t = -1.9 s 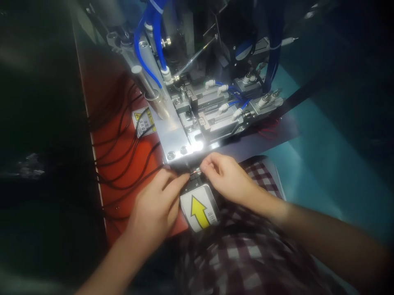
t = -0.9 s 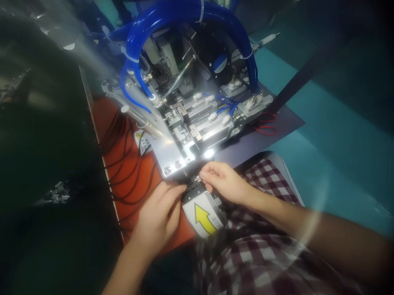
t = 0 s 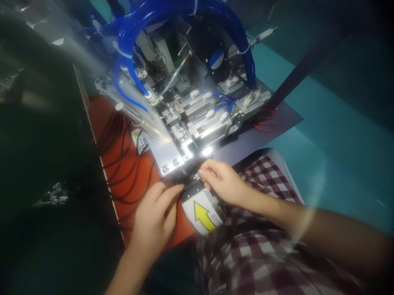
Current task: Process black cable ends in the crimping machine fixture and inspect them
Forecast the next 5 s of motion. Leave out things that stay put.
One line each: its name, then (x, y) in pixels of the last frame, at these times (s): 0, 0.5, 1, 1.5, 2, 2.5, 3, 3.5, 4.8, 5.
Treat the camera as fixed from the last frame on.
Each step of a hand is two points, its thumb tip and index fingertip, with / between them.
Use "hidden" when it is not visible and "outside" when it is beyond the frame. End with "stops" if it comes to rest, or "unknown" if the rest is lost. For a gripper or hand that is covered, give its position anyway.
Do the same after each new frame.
black cable with stripped end: (185, 185) (185, 186) (183, 187) (183, 188) (192, 180) (193, 180) (193, 180) (193, 180) (180, 190) (179, 190)
left hand: (173, 197)/(183, 189) (169, 199)/(182, 190) (169, 199)/(180, 192) (166, 199)/(179, 190) (181, 193)/(193, 179) (181, 195)/(192, 180) (182, 194)/(193, 179) (183, 194)/(194, 180) (166, 203)/(180, 194) (165, 203)/(179, 193)
right hand: (199, 171)/(203, 180) (198, 172)/(204, 181) (199, 170)/(206, 180) (198, 171)/(206, 180) (206, 167)/(206, 179) (199, 177)/(204, 180) (201, 173)/(206, 181) (199, 170)/(205, 180) (199, 172)/(204, 180) (208, 174)/(200, 173)

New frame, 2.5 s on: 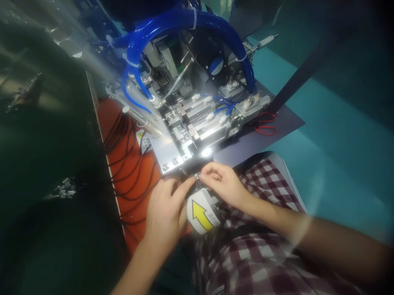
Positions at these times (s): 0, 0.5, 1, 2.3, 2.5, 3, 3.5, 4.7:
black cable with stripped end: (192, 179) (192, 179) (192, 179) (179, 189) (179, 189) (176, 191) (167, 198) (190, 182)
left hand: (181, 194)/(192, 180) (181, 193)/(192, 179) (182, 193)/(193, 180) (166, 201)/(180, 193) (165, 201)/(178, 192) (167, 200)/(175, 195) (153, 213)/(162, 205) (176, 196)/(192, 181)
right hand: (198, 177)/(202, 180) (200, 173)/(205, 181) (199, 170)/(204, 180) (198, 172)/(203, 181) (207, 175)/(199, 173) (208, 179)/(195, 179) (202, 174)/(208, 184) (199, 173)/(203, 179)

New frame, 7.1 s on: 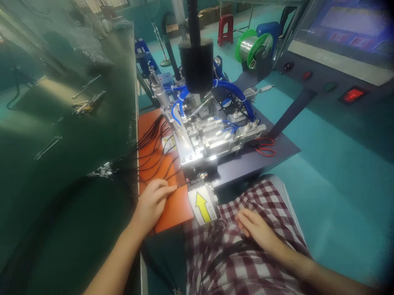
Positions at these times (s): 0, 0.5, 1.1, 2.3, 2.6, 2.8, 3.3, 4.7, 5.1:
black cable with stripped end: (178, 188) (175, 174) (174, 173) (168, 178) stops
black cable with stripped end: hidden hidden hidden (195, 230) (202, 218) (202, 212) (203, 209) (197, 202) (201, 199)
left hand: (166, 191)/(176, 191) (166, 177)/(174, 175) (167, 177)/(175, 176) (196, 236)/(203, 242) (204, 224)/(208, 232) (205, 219)/(210, 217) (205, 217)/(208, 215) (195, 203)/(196, 210) (204, 203)/(203, 200)
right hand: (236, 213)/(238, 224) (233, 221)/(237, 231) (233, 224)/(238, 236) (211, 220)/(209, 229) (210, 217)/(208, 219) (213, 210)/(211, 214) (218, 211)/(207, 210) (208, 204)/(211, 211) (209, 199)/(210, 205)

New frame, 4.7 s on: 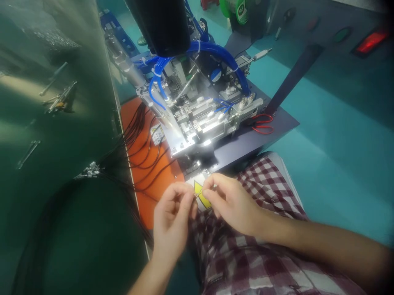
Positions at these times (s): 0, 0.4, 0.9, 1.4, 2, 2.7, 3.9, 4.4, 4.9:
black cable with stripped end: (193, 193) (197, 189) (192, 173) (190, 175) (193, 177) (193, 178) (194, 179) (192, 179) (196, 180)
left hand: (191, 194)/(193, 201) (201, 193)/(200, 189) (194, 172)/(193, 181) (194, 176)/(194, 182) (197, 179)/(197, 182) (195, 180)/(196, 181) (197, 180)/(198, 185) (194, 178)/(196, 184) (198, 182)/(199, 185)
right hand: (206, 193)/(209, 200) (206, 188)/(208, 194) (199, 173)/(201, 177) (198, 174)/(193, 175) (198, 176)/(202, 174) (197, 180)/(199, 181) (199, 180)/(201, 182) (209, 183)/(197, 180) (205, 178)/(204, 179)

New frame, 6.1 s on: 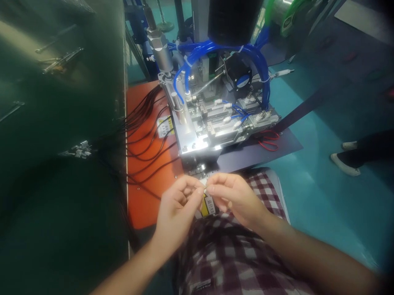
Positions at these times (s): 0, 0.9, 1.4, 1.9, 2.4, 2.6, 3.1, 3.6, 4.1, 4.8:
black cable with stripped end: (202, 188) (202, 187) (206, 204) (200, 184) (192, 182) (190, 183) (191, 179) (192, 182) stops
left hand: (204, 187)/(204, 194) (205, 186)/(204, 193) (213, 208)/(208, 211) (203, 184)/(198, 192) (194, 181)/(193, 186) (192, 180)/(189, 184) (191, 177)/(189, 186) (195, 181)/(192, 190) (197, 182)/(194, 191) (195, 182)/(194, 184)
right hand: (206, 189)/(207, 194) (206, 189)/(208, 191) (216, 205)/(215, 210) (206, 182)/(203, 180) (199, 180)/(202, 188) (198, 188)/(199, 198) (201, 180)/(202, 182) (199, 185)/(199, 188) (198, 183)/(199, 184) (202, 187)/(200, 194)

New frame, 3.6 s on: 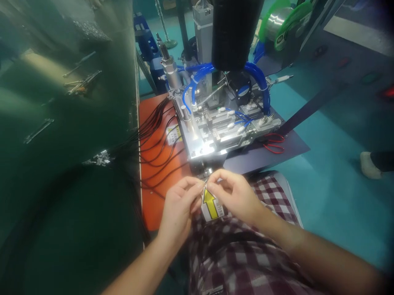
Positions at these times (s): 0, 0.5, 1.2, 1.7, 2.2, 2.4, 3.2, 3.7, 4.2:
left hand: (204, 183)/(202, 191) (206, 184)/(204, 192) (204, 183)/(203, 186) (205, 183)/(202, 189) (208, 187)/(204, 189) (210, 185)/(206, 190) (211, 191)/(205, 195) (206, 187)/(204, 190) (210, 190)/(206, 193)
right hand: (208, 186)/(208, 190) (207, 184)/(208, 186) (211, 188)/(209, 194) (209, 183)/(209, 191) (209, 187)/(215, 198) (216, 183)/(215, 191) (215, 186)/(217, 194) (211, 186)/(212, 193) (210, 186)/(211, 193)

